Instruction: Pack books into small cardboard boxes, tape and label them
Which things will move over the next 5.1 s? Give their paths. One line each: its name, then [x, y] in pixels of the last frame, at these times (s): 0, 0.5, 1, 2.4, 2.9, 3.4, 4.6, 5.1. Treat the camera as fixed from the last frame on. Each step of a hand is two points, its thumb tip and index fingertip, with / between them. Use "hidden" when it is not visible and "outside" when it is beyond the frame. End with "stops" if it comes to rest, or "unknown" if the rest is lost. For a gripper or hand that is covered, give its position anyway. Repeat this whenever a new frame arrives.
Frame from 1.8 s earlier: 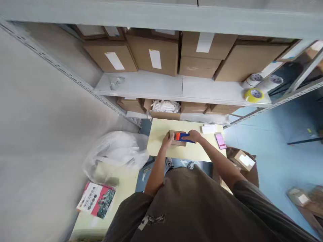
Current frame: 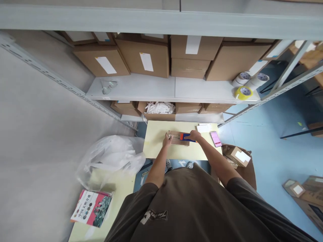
small cardboard box: [178, 138] [193, 140] [183, 135] [174, 135] [177, 132] [182, 132] [180, 136] [180, 136]
orange and blue tape dispenser: [187, 137] [224, 147] [201, 136] [198, 143] stops
left hand: [172, 136]/[167, 133] [186, 138]/[184, 138] [172, 132]/[170, 132] [171, 130]/[168, 130] [173, 130]/[172, 128] [178, 142]/[174, 136] [198, 126]/[194, 126] [198, 124]/[196, 126]
right hand: [184, 139]/[190, 136] [219, 148]/[226, 148] [197, 136]/[204, 137] [195, 143]/[196, 144] [182, 134]/[181, 132] [184, 147]/[186, 140] [200, 135]/[201, 127] [209, 130]/[208, 122]

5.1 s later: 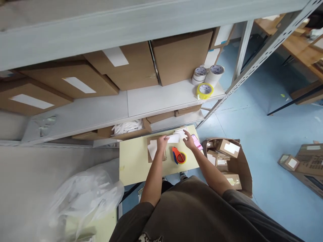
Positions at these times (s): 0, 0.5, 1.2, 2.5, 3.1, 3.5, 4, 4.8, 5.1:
white shipping label: [173, 138] [154, 148] [143, 143] [142, 151] [154, 151] [159, 153] [165, 167] [168, 159] [145, 149]
stack of white labels: [182, 134] [169, 143] [178, 136] [181, 135] stops
left hand: [169, 137]/[168, 139] [149, 146]/[147, 149] [140, 148]/[141, 147] [143, 158]/[146, 153] [158, 158]/[158, 155] [163, 159]/[161, 157] [167, 162]/[163, 156] [170, 159]/[169, 160] [138, 149]/[141, 149]
right hand: [184, 140]/[182, 130] [162, 143]/[166, 142] [175, 137]/[172, 135] [150, 160]/[154, 160] [164, 163]/[165, 163] [170, 163]/[171, 163] [170, 166]/[171, 165] [168, 163]/[172, 161] [167, 160]/[172, 160]

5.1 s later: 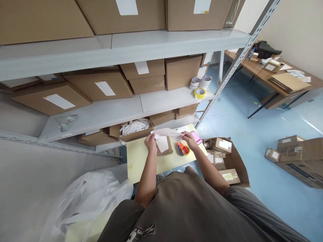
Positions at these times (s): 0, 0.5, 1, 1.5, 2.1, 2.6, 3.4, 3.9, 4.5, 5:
small cardboard box: [164, 145] [164, 145] [164, 145] [164, 145] [164, 145] [164, 143] [164, 143] [156, 145] [160, 140] [215, 142]
white shipping label: [160, 133] [136, 140] [114, 151] [153, 136] [164, 143] [164, 142] [164, 143] hidden hidden hidden
label backing paper: [175, 134] [152, 131] [140, 128] hidden hidden hidden hidden hidden hidden hidden
left hand: [156, 132]/[156, 135] [132, 143]/[134, 144] [117, 155]/[119, 156] [158, 146]/[155, 143] [164, 148]/[164, 151] [163, 147]/[164, 149] [165, 145]/[163, 139] [152, 146]/[148, 143] [159, 148]/[152, 139] [213, 149]/[212, 140]
right hand: [180, 136]/[183, 138] [152, 134]/[156, 134] [138, 129]/[142, 130] [155, 141]/[157, 142] [169, 147]/[171, 147] [167, 145]/[171, 144] [171, 153]/[168, 147] [161, 151]/[162, 146] [164, 149]/[166, 142] [217, 151]/[221, 146]

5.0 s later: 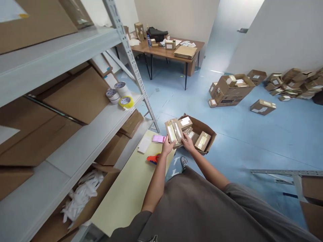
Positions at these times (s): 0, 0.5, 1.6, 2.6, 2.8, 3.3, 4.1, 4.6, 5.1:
small cardboard box: [175, 132] [183, 121] hidden hidden hidden hidden hidden hidden hidden
orange and blue tape dispenser: [153, 159] [153, 159] [153, 159] [159, 158] [159, 157] [142, 158] [118, 164] [116, 153] [107, 135]
left hand: [176, 141]/[171, 134] [178, 122]/[171, 123] [122, 176]/[117, 174] [155, 172]/[151, 169] [154, 171]/[151, 167] [124, 165]/[125, 160] [90, 177]/[97, 172] [89, 169]/[94, 166] [96, 165]/[74, 173]
right hand: [181, 139]/[181, 132] [190, 118]/[190, 115] [135, 161]/[130, 156] [160, 166]/[159, 161] [159, 163]/[157, 161] [145, 165]/[147, 160] [123, 167]/[126, 161] [123, 153]/[126, 149] [114, 138]/[110, 135]

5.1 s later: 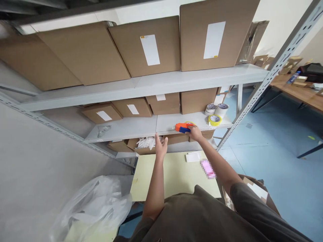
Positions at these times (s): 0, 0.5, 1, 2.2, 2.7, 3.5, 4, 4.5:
pink and white book: outside outside outside outside outside outside [124, 177] [161, 153]
left hand: [168, 138]/[160, 132] [162, 144]/[160, 140] [158, 158]/[158, 154] outside outside outside [106, 209]/[107, 193] [145, 171]/[146, 156]
right hand: [186, 133]/[186, 129] [186, 126]/[187, 122] [172, 147]/[170, 142] outside outside outside [128, 189]/[127, 174] [167, 166]/[167, 151]

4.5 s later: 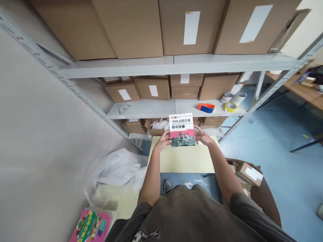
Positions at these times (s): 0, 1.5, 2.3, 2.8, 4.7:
pink and white book: [182, 130] [188, 124] [193, 126] [181, 126] hidden
left hand: [172, 141]/[170, 130] [177, 132]/[174, 120] [184, 131]/[183, 120] [174, 135]/[173, 126] unknown
right hand: [193, 137]/[191, 127] [198, 133]/[199, 126] [192, 133]/[194, 124] [191, 135]/[192, 131] [162, 144]/[164, 144]

